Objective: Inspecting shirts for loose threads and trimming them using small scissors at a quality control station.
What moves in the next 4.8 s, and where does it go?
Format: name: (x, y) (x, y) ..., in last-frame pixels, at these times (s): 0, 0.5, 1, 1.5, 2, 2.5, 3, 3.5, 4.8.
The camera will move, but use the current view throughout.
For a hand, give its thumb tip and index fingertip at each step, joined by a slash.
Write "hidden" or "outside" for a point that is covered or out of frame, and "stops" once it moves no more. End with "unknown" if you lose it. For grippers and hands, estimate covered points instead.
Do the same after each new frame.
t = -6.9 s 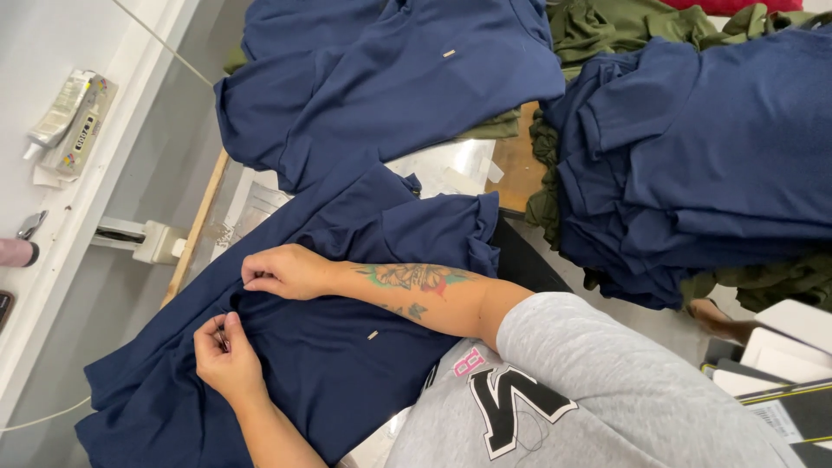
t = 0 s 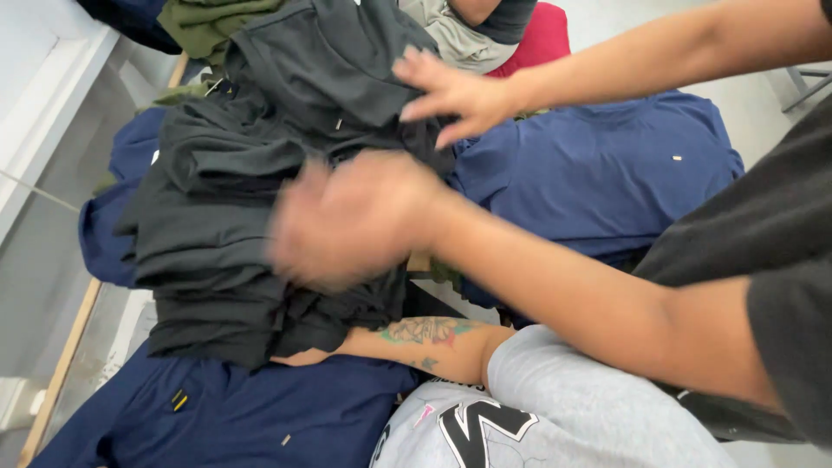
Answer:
small thread scissors: hidden hidden outside outside outside outside hidden hidden (222, 155)
black T-shirt with white tag: (312, 130) (312, 130) (312, 130) (312, 130) (312, 130) (294, 186) (308, 188) (316, 194) (337, 152)
right hand: (382, 228)/(353, 238) (405, 273)/(398, 285) (335, 225)/(249, 277) (552, 282)/(536, 251) (337, 415)/(290, 424) (274, 73)/(275, 60) (320, 36)/(312, 28) (344, 79)/(336, 51) (352, 119)/(352, 103)

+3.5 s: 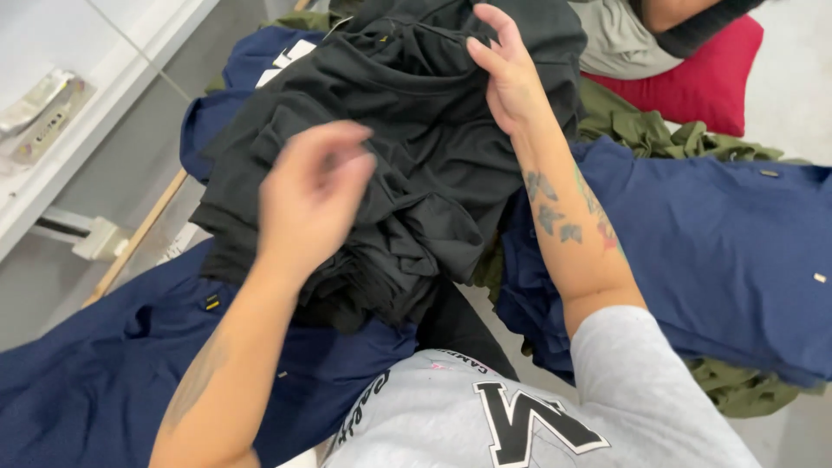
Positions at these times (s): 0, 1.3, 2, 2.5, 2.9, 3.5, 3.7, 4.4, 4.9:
small thread scissors: hidden (324, 87) (323, 85) (304, 76) (299, 74) (302, 82) (305, 83) stops
black T-shirt with white tag: (397, 156) (419, 125) (416, 127) (399, 134) (402, 137) (403, 140) (402, 144) stops
left hand: (355, 163)/(354, 140) (338, 79)/(316, 34) (335, 87)/(333, 66) (316, 79)/(323, 68) (312, 78)/(320, 67) (314, 82)/(322, 69) (316, 84)/(323, 73) (320, 86)/(327, 76) (321, 87)/(328, 80)
right hand: (470, 45)/(475, 9) (463, 88)/(469, 70) (512, 48)/(511, 10) (505, 63)/(496, 35) (500, 78)/(488, 51) (482, 103)/(476, 59) (481, 106)/(478, 58) (485, 103)/(482, 61) (489, 100)/(487, 62)

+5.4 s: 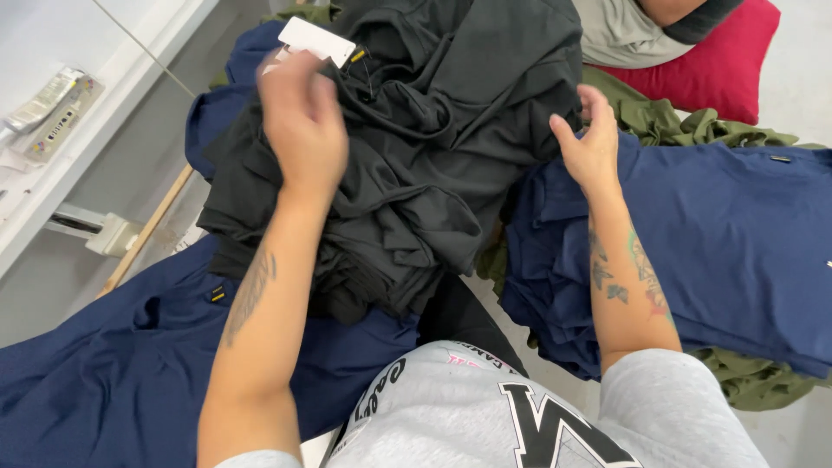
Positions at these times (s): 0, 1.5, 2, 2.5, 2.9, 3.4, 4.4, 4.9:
black T-shirt with white tag: (422, 143) (489, 193) (582, 221) (691, 254) stops
black T-shirt with white tag: hidden hidden (403, 130) (403, 130) (395, 139) (414, 142) (418, 133) (396, 135)
left hand: (323, 90)/(326, 67) (328, 261)/(309, 244) (670, 117)/(651, 118) (472, 121)/(484, 116) (330, 61)/(316, 45) (325, 64)/(327, 71) (325, 59)/(327, 67) (361, 133)/(343, 84)
right hand: (555, 114)/(580, 86) (695, 155)/(700, 140) unknown

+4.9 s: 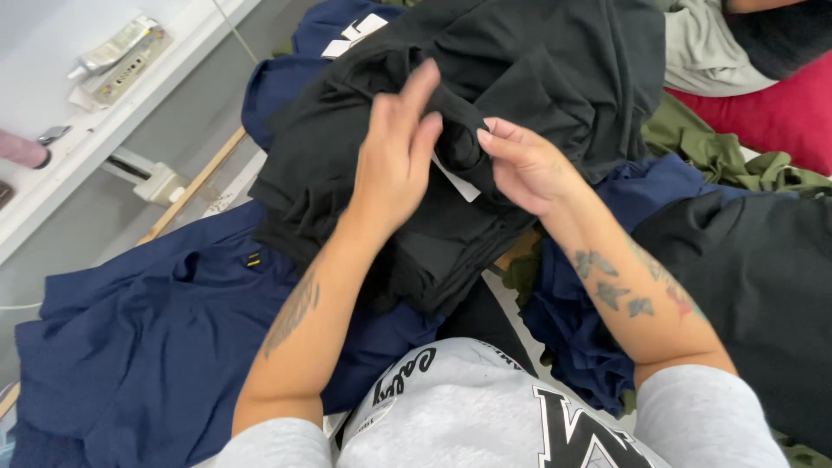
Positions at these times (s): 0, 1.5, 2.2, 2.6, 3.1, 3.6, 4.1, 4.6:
small thread scissors: hidden (450, 177) (453, 179) (455, 182) (428, 177) (439, 200) (474, 246) (439, 218)
black T-shirt with white tag: (462, 124) (454, 137) (457, 139) (455, 138) (456, 138) (454, 138) (456, 144) (454, 147)
left hand: (435, 116)/(426, 63) (444, 183)/(451, 163) (447, 187)/(452, 164) (447, 189)/(457, 166) (443, 184)/(443, 155) (448, 192)/(452, 189) (471, 240)/(481, 235) (463, 205)/(467, 200)
right hand: (479, 135)/(470, 132) (465, 173)/(460, 178) (463, 175)/(455, 180) (464, 176)/(456, 183) (460, 171)/(450, 176) (464, 181)/(464, 184) (491, 187)/(481, 191) (485, 191)/(482, 197)

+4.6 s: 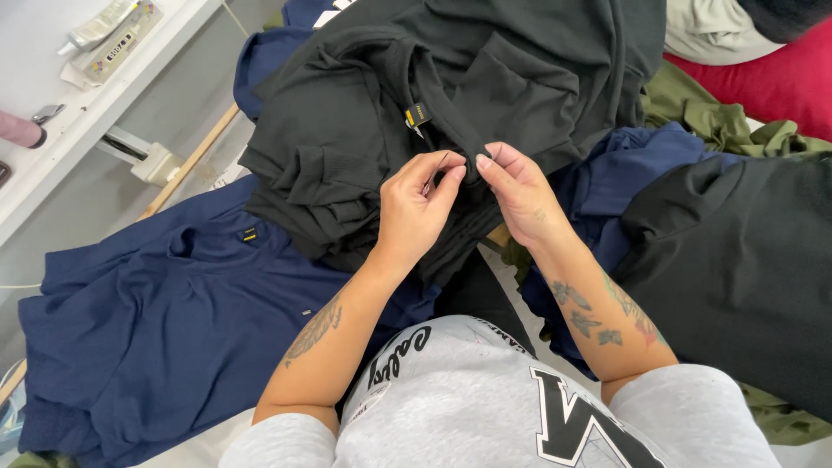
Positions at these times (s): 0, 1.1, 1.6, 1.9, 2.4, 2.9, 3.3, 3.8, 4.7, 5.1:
small thread scissors: (433, 182) (448, 187) (416, 168) (448, 162) (438, 153) (429, 180) (416, 172) (420, 175) (448, 168) (385, 159)
left hand: (457, 169)/(460, 163) (441, 171)/(446, 168) (437, 164)/(434, 153) (444, 174)/(444, 148) (445, 169)/(437, 141) (440, 165)/(443, 161) (435, 161)/(440, 160) (442, 165)/(443, 165) (457, 158)/(466, 148) (411, 144)/(418, 134)
right hand: (480, 156)/(477, 163) (458, 163)/(460, 167) (469, 151)/(465, 157) (469, 149)/(463, 157) (465, 147)/(462, 157) (456, 160)/(462, 162) (465, 150)/(462, 157) (470, 147)/(467, 154) (489, 145)/(480, 147) (495, 148)/(479, 148)

